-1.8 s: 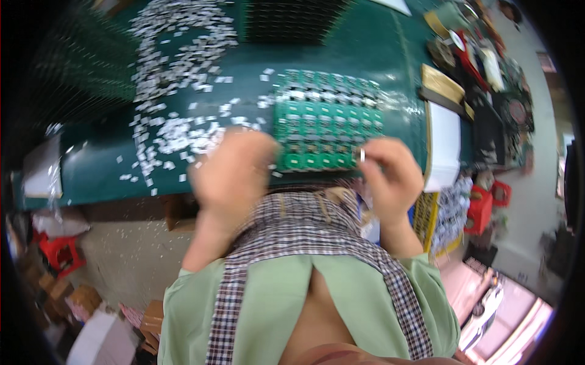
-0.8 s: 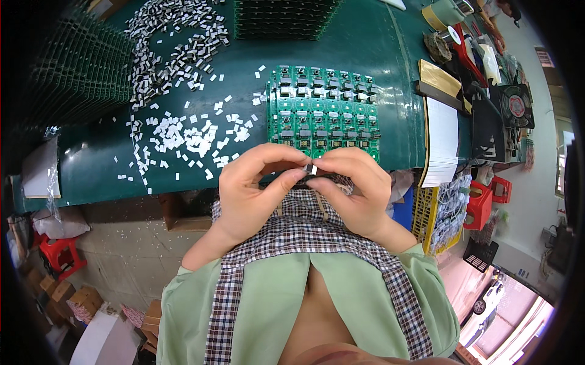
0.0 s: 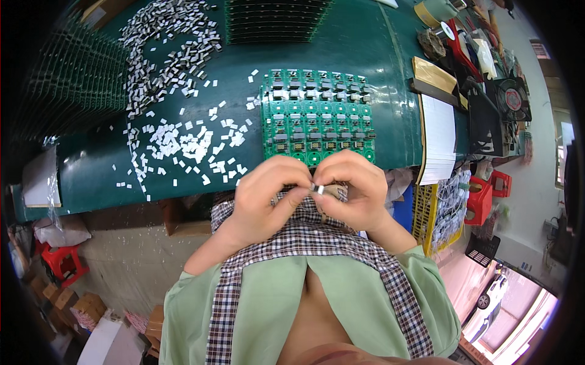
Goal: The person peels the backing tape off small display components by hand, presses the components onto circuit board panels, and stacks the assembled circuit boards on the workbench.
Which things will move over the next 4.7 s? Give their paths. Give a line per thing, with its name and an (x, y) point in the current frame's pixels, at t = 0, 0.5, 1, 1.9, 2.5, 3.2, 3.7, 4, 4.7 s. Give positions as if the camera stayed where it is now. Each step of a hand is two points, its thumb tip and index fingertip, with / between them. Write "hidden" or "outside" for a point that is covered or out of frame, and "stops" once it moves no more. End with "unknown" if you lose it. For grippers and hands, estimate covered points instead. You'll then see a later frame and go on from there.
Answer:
small display component: (318, 189) (353, 165) (368, 145) hidden hidden hidden hidden hidden hidden
left hand: (308, 189)/(305, 180) (282, 170)/(293, 161) (218, 131)/(207, 110) unknown
right hand: (312, 197)/(315, 183) (352, 168)/(357, 158) (376, 152)/(374, 146) unknown

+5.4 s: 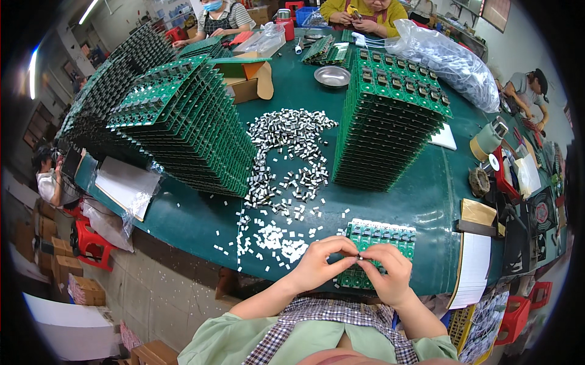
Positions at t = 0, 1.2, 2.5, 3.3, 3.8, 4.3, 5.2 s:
small display component: (359, 258) (360, 268) (363, 241) (356, 236) stops
small display component: hidden hidden hidden (327, 250) (333, 252) (350, 271) (368, 239)
left hand: (354, 259)/(355, 252) (353, 272)/(351, 267) (273, 224)/(271, 219) (321, 254)/(326, 245) (330, 257)/(333, 245) (343, 274)/(343, 268) (289, 226)/(289, 211)
right hand: (361, 262)/(365, 252) (359, 275)/(363, 264) (372, 247)/(373, 238) (365, 242)/(364, 236) (365, 247)/(363, 239) (347, 278)/(350, 266) (375, 244)/(375, 237)

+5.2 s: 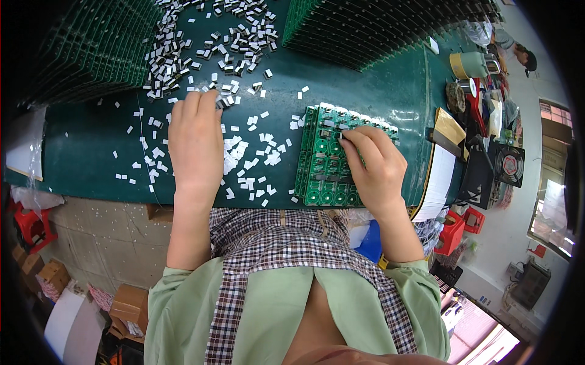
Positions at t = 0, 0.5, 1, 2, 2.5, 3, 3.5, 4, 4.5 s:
small display component: (221, 103) hidden hidden (330, 184) (333, 181) (332, 187) (337, 190) (333, 190) (335, 206)
left hand: (216, 114)/(213, 91) (255, 134)/(258, 116) (256, 136)/(262, 122) (321, 182)/(316, 176) (319, 182)/(321, 173) (318, 186)/(319, 178) (323, 190)/(323, 179) (319, 188)/(320, 181) (316, 203)/(323, 197)
right hand: (347, 141)/(350, 133) (347, 142)/(347, 134) (351, 145)/(344, 134) (321, 188)/(328, 172) (331, 184)/(338, 173) (326, 193)/(334, 178) (333, 189)/(342, 181) (328, 193)/(338, 181) (326, 207)/(333, 194)

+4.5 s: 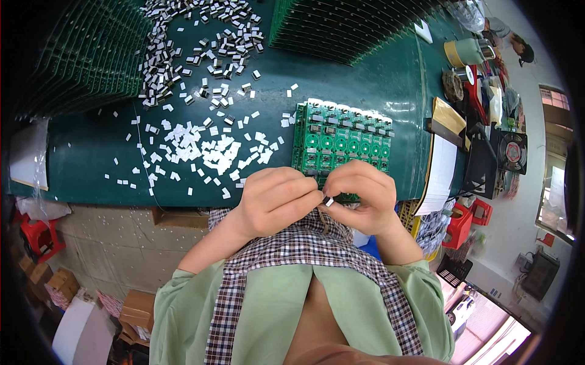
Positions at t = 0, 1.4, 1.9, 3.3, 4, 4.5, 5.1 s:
small display component: (328, 201) (346, 131) stops
small display component: hidden (238, 109) (262, 137) (336, 180) (368, 146) (387, 145) (358, 132)
left hand: (310, 199)/(316, 193) (232, 124)/(236, 110) (261, 143)/(255, 116) (326, 182)/(322, 176) (296, 161)/(291, 156) (209, 129)/(206, 116) (273, 142)/(276, 125)
right hand: (321, 203)/(326, 189) (356, 139)/(352, 131) (349, 157)/(351, 144) (328, 185)/(331, 173) (363, 151)/(369, 143) (385, 151)/(389, 142) (364, 142)/(362, 133)

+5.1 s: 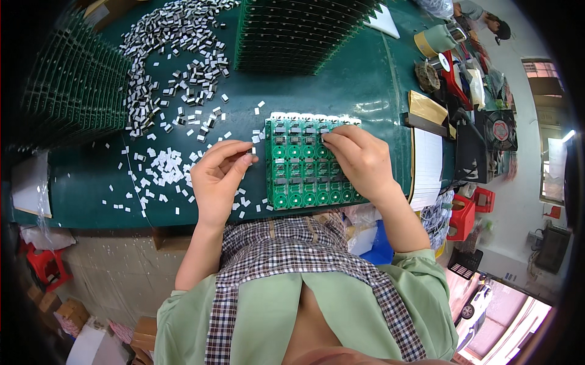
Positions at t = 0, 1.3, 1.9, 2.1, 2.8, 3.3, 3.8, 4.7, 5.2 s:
small display component: (253, 151) (304, 190) (340, 139) stops
small display component: hidden hidden hidden (200, 139) (204, 141) (291, 184) (303, 197) (311, 186) (348, 140)
left hand: (247, 158)/(247, 143) (293, 192)/(290, 185) (214, 143)/(210, 125) (202, 146)/(198, 134) (202, 146)/(199, 136) (285, 190)/(282, 174) (294, 195)/(291, 190) (296, 191)/(293, 184) (202, 139)/(199, 128)
right hand: (335, 146)/(330, 138) (302, 196)/(308, 180) (346, 146)/(348, 136) (345, 145)/(344, 138) (344, 145)/(343, 139) (299, 195)/(299, 176) (299, 200)/(303, 188) (313, 188)/(315, 179) (355, 147)/(355, 140)

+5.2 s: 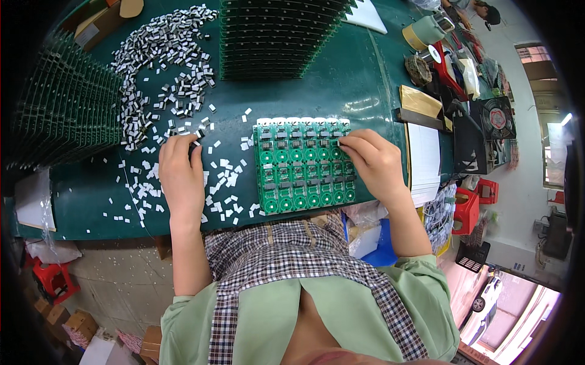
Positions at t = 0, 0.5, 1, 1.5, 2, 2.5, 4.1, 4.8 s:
small display component: (199, 134) (197, 143) (200, 142) (301, 193) (306, 202) (304, 199) hidden hidden
small display component: hidden hidden hidden hidden hidden hidden (258, 180) (282, 201)
left hand: (196, 149)/(193, 139) (196, 147)/(192, 136) (200, 149)/(196, 137) (294, 195)/(291, 186) (294, 205)/(291, 197) (294, 200)/(292, 183) (252, 187)/(255, 165) (270, 203)/(266, 197)
right hand: (348, 148)/(346, 141) (348, 145)/(345, 140) (349, 149)/(344, 143) (305, 200)/(308, 187) (305, 209)/(307, 193) (302, 207)/(305, 195) (314, 187)/(318, 167) (278, 209)/(281, 194)

